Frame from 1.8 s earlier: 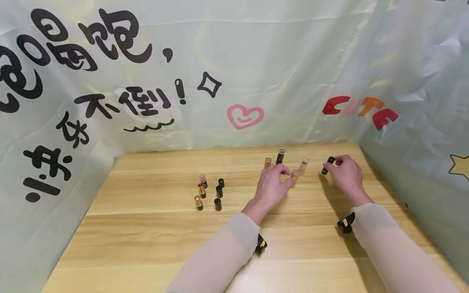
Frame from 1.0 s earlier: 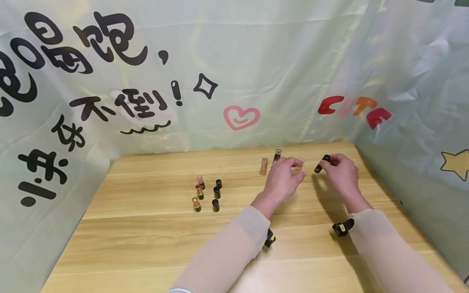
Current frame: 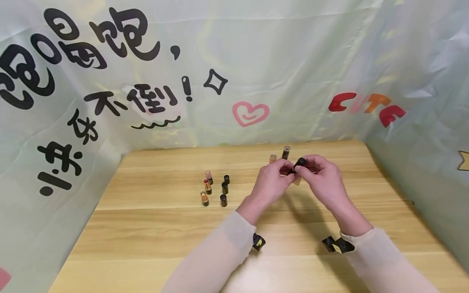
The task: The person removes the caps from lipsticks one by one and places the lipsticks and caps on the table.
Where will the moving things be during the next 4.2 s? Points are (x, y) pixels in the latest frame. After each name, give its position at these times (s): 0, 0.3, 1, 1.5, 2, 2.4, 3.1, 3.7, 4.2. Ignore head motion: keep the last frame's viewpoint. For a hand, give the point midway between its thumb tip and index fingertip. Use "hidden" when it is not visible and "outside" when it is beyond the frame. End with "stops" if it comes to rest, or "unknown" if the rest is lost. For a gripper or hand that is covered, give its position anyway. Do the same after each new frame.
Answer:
pink lipstick with black base: (294, 170) (282, 176) (253, 197) (249, 199) (248, 198) (248, 198) (246, 196) stops
black lipstick cap: (300, 163) (288, 169) (257, 189) (253, 190) (253, 189) (253, 188) (252, 186) (249, 184) (249, 181)
left hand: (302, 172) (291, 179) (262, 202) (257, 204) (257, 202) (257, 201) (255, 202) stops
right hand: (301, 164) (287, 171) (256, 192) (252, 195) (252, 194) (252, 192) (251, 190) (247, 189) (247, 183)

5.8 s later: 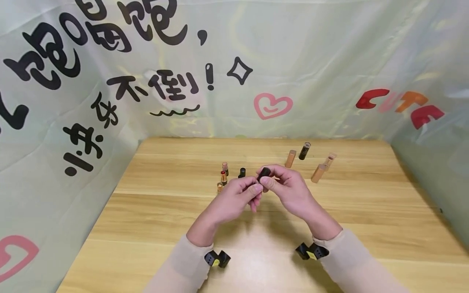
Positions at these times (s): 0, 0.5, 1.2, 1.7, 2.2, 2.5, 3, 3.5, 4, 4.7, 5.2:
pink lipstick with black base: (259, 182) (260, 180) (249, 183) (224, 194) (215, 201) stops
black lipstick cap: (265, 173) (289, 149) (266, 177) (252, 193) (243, 203) (241, 206) stops
left hand: (268, 192) (269, 185) (257, 185) (232, 197) (222, 206) (222, 205) (222, 205) (222, 205) (222, 205) (205, 188) (246, 182)
right hand: (264, 178) (286, 151) (270, 174) (255, 194) (246, 206) (244, 208) (244, 208) (244, 208) (246, 210) (263, 199) (282, 186)

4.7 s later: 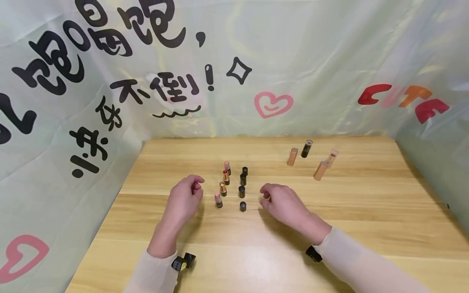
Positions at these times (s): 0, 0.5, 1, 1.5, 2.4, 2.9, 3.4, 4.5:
red lipstick with black tube: (306, 151) (306, 151) (306, 151) (306, 151) (305, 153) (308, 151) (305, 145) (282, 182)
clear lipstick cap: (309, 142) (309, 142) (309, 142) (309, 142) hidden hidden (312, 138) (288, 173)
left hand: (206, 187) (246, 180) (279, 174) (294, 164) (300, 168) (299, 169) (298, 162) (295, 185)
right hand: (265, 197) (283, 185) (299, 173) (316, 146) (312, 143) (315, 145) (316, 139) (288, 177)

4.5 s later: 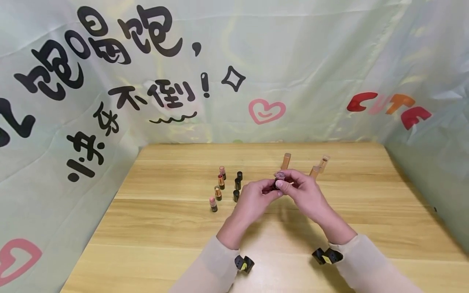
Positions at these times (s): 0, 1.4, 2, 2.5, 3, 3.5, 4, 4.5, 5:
red lipstick with black tube: (275, 185) (277, 185) (263, 187) (238, 197) (214, 216) (209, 218) stops
clear lipstick cap: (280, 176) (286, 171) (288, 173) (272, 188) (246, 213) (239, 223) (236, 224) stops
left hand: (287, 187) (285, 190) (271, 191) (245, 200) (220, 221) (214, 223) (214, 224) (214, 225) (202, 215)
right hand: (280, 179) (288, 169) (291, 171) (271, 190) (248, 218) (241, 227) (240, 231) (242, 230) (254, 222)

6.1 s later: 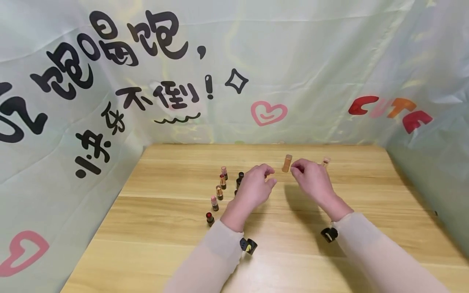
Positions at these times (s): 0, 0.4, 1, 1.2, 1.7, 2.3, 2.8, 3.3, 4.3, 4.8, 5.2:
rose-gold lipstick: (287, 165) (287, 165) (284, 168) (281, 170) (280, 177) (278, 185) (275, 183) (277, 184) (265, 169) hidden hidden
rose-gold lipstick cap: (288, 158) (288, 158) (285, 161) (284, 162) (283, 169) (280, 174) (279, 175) (282, 174) (282, 170) (280, 179) (280, 179)
left hand: (279, 176) (283, 171) (283, 172) (281, 170) (287, 179) (287, 190) (287, 186) (288, 189) (270, 173) (266, 179) (266, 176)
right hand: (296, 167) (293, 152) (291, 159) (290, 157) (283, 168) (281, 175) (280, 179) (283, 177) (285, 172) (283, 180) (285, 181)

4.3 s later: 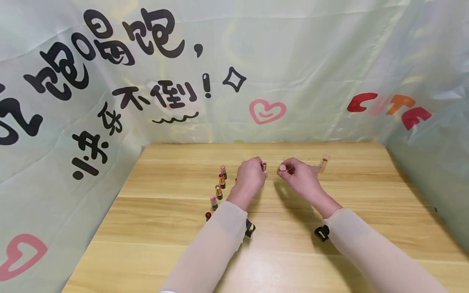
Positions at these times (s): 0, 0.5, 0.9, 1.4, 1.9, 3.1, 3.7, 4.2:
rose-gold capped lipstick tube: (315, 171) (315, 171) (315, 171) (315, 171) (315, 171) (311, 176) (287, 192) (278, 194)
left hand: (269, 172) (266, 178) (266, 175) (262, 167) (283, 173) (277, 186) (284, 195) (284, 200)
right hand: (284, 171) (282, 178) (284, 179) (290, 173) (320, 162) (316, 172) (294, 186) (281, 193)

